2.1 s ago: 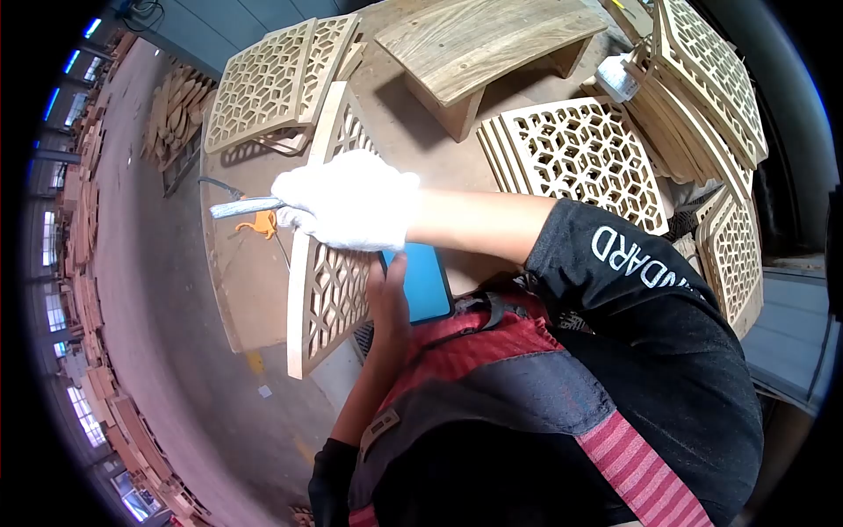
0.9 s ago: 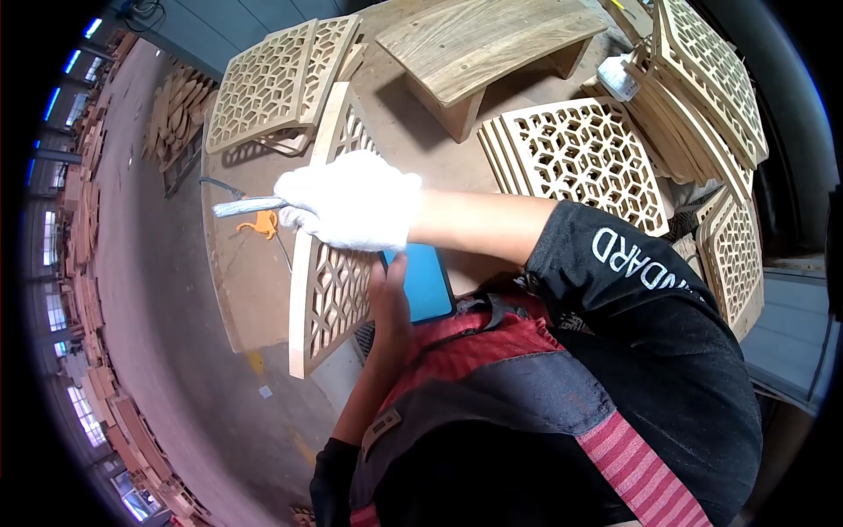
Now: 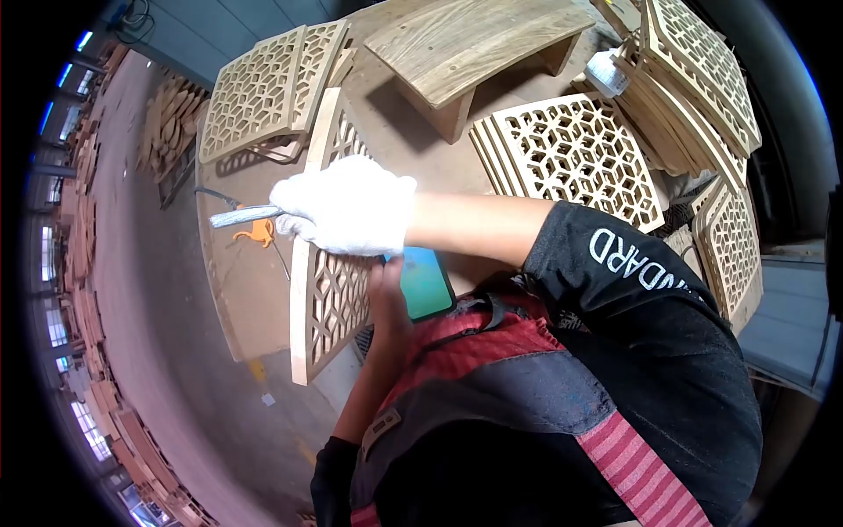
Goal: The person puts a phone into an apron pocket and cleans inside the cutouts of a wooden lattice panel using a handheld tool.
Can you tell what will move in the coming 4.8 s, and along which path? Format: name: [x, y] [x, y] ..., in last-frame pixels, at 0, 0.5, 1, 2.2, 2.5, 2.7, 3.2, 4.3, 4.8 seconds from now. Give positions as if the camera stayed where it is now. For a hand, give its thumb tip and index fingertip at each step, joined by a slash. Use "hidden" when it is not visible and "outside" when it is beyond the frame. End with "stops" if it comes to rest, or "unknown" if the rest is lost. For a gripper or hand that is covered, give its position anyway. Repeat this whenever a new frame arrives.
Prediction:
black smartphone: [419, 271] [417, 269] [422, 268] [425, 263] [427, 263] [427, 262] [428, 262] [433, 265] [436, 267]
left hand: [395, 255]/[404, 256] [393, 260]/[402, 259] [397, 261]/[414, 254] [454, 293]/[418, 247] [447, 292]/[416, 243] [432, 286]/[414, 245] [441, 288]/[415, 245] [430, 304]/[421, 247] [437, 316]/[439, 247]

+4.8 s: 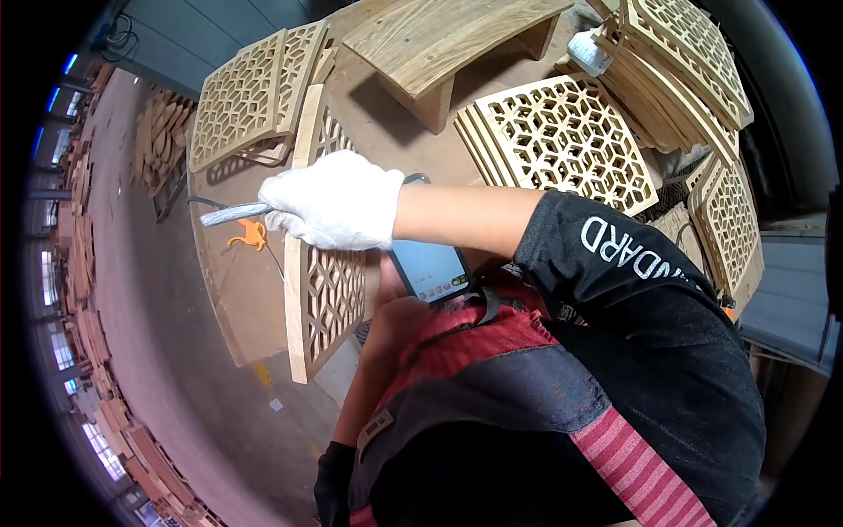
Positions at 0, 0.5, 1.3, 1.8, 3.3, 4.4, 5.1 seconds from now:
left hand: [426, 305]/[425, 236] [426, 301]/[425, 229] [425, 295]/[430, 230] [417, 292]/[422, 233] [419, 289]/[414, 235] [447, 310]/[445, 276] [444, 327]/[434, 279]
right hand: [278, 222]/[283, 216] [276, 225]/[286, 215] [278, 224]/[279, 213] [279, 225]/[280, 213] [282, 224]/[280, 211] [282, 226]/[283, 213] [300, 220]/[291, 214]

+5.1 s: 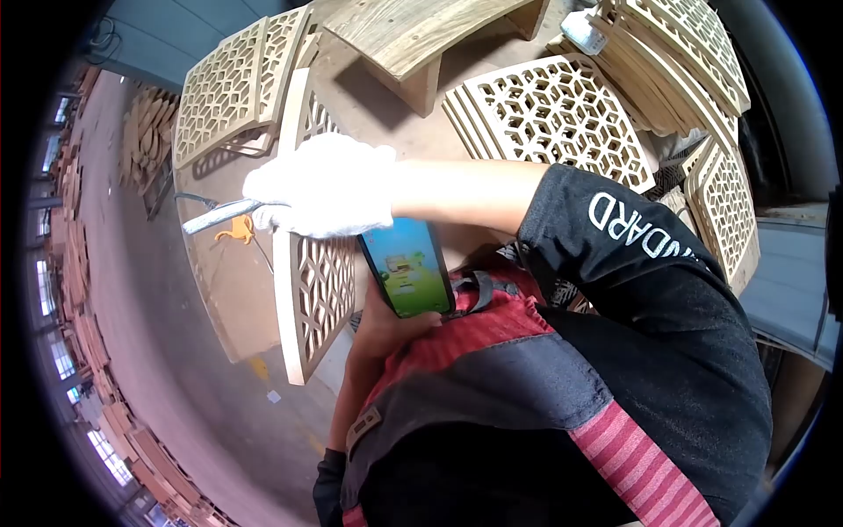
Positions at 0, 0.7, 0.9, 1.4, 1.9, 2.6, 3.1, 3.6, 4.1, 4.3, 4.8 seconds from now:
black smartphone: [402, 257] [398, 259] [403, 263] [402, 263] [387, 260] [376, 260] [361, 300] [362, 367] [362, 357] [361, 352] [370, 361]
wooden lattice panel: [317, 245] [314, 246] [311, 245] [308, 245] [298, 250] [293, 243] [276, 248] [252, 262] [249, 275] [253, 271] [263, 268]
slim gray sanding tool: [225, 213] [222, 209] [220, 209] [217, 212] [208, 218] [205, 215] [201, 216] [192, 228] [182, 242] stops
left hand: [435, 319]/[423, 269] [426, 315]/[401, 260] [417, 315]/[408, 253] [412, 286]/[404, 249] [419, 323]/[410, 260] [371, 286]/[400, 252] [341, 321]/[375, 257] [375, 411]/[360, 336] [386, 378]/[349, 331] [389, 363]/[348, 327] [390, 376]/[358, 338]
right hand: [278, 214]/[269, 209] [270, 216]/[266, 207] [268, 218]/[261, 207] [264, 215]/[254, 206] [257, 227]/[250, 216] [243, 227]/[247, 211] [231, 223]/[240, 214] [220, 240]/[230, 228] [211, 253]/[222, 237] [211, 252]/[223, 234] [215, 246]/[225, 233]

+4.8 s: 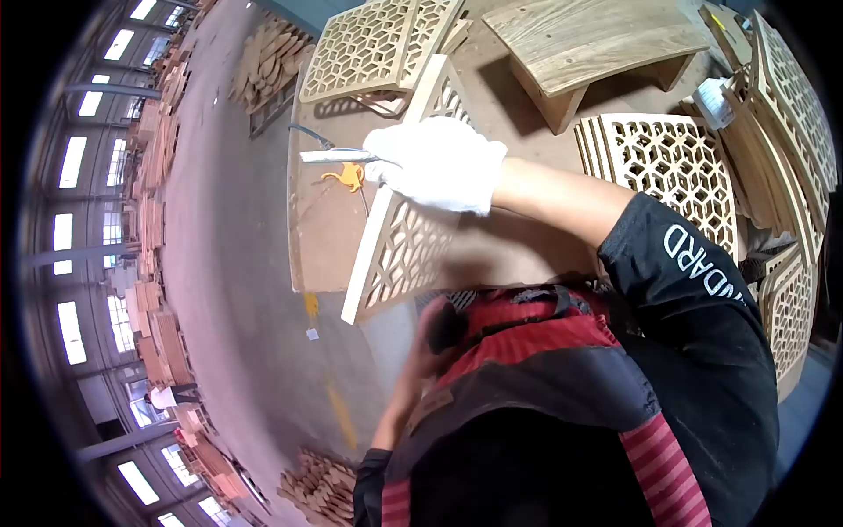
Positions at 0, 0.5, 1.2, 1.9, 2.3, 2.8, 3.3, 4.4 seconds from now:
black smartphone: [445, 328] [446, 351] [449, 372] [453, 351] hidden hidden hidden hidden
wooden lattice panel: [410, 208] [410, 215] [417, 221] [414, 235] [438, 206] [450, 204] [437, 210] [444, 204]
slim gray sanding tool: [344, 155] [340, 163] [347, 169] [359, 155] [424, 125] [439, 110] [422, 118] [398, 139]
left hand: [457, 348]/[443, 304] [465, 368]/[464, 325] [464, 393]/[461, 342] [445, 372]/[458, 327] [434, 354]/[430, 312] [429, 334]/[427, 333] [435, 346]/[432, 345] [388, 307]/[388, 307]
right hand: [375, 174]/[383, 167] [373, 180]/[383, 171] [386, 184]/[389, 181] [392, 188]/[387, 164] [430, 145]/[414, 121] [441, 133]/[442, 129] [434, 149]/[433, 144] [428, 164]/[425, 155]

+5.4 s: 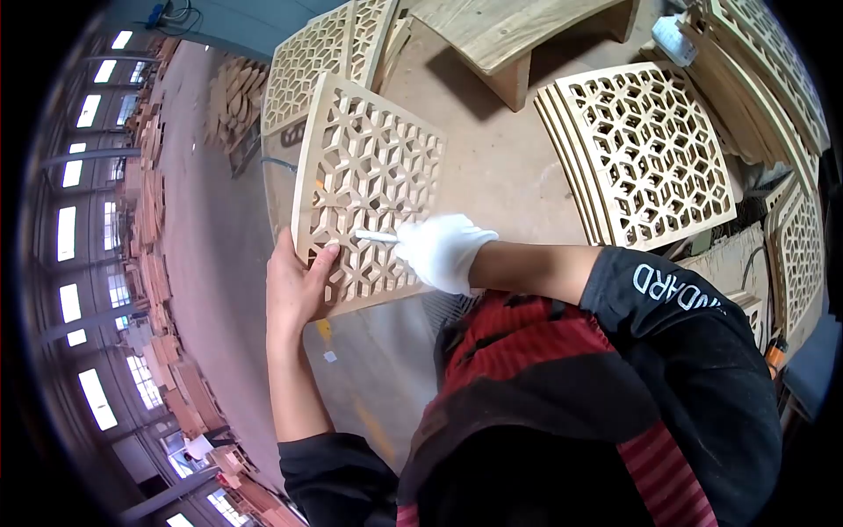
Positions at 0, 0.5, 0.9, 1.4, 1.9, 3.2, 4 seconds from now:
slim gray sanding tool: [385, 237] [362, 242] [365, 241] [370, 241] [424, 202] [378, 193] [423, 189]
left hand: [329, 245]/[315, 231] [336, 253]/[314, 234] [336, 249]/[315, 233] [337, 247]/[317, 230] [340, 246]/[319, 234] [353, 207]/[328, 179] [341, 205]/[319, 177]
right hand: [405, 253]/[417, 247] [384, 255]/[386, 252] [389, 254]/[381, 247] [387, 255]/[385, 249] [454, 223]/[451, 219] [393, 211]/[394, 211] [445, 212]/[446, 212]

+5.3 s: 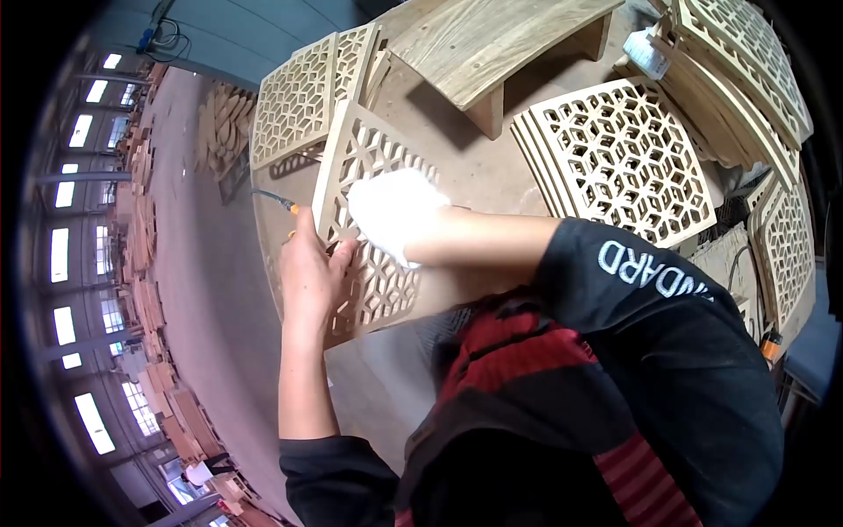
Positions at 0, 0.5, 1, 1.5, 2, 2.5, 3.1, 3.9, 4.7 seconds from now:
wooden lattice panel: [373, 224] [381, 218] [384, 217] [383, 219] [387, 218] [376, 223] [350, 243] [365, 270] [346, 260]
slim gray sanding tool: hidden [415, 220] [411, 166] [380, 183] [387, 182] [458, 226] [472, 160] [455, 160] [440, 172]
left hand: [349, 242]/[324, 222] [350, 241]/[326, 217] [362, 215]/[332, 197] [366, 216]/[340, 199] [369, 212]/[344, 200] [347, 210]/[323, 193] [263, 252]/[271, 255] [267, 272]/[287, 262] [255, 275]/[262, 265]
right hand: [380, 227]/[377, 215] [458, 236]/[456, 236] [444, 181]/[453, 181] [404, 200]/[411, 196] [419, 201]/[420, 195] [473, 238]/[488, 241] [479, 185]/[476, 202] [460, 191]/[454, 206] [443, 204]/[450, 217]

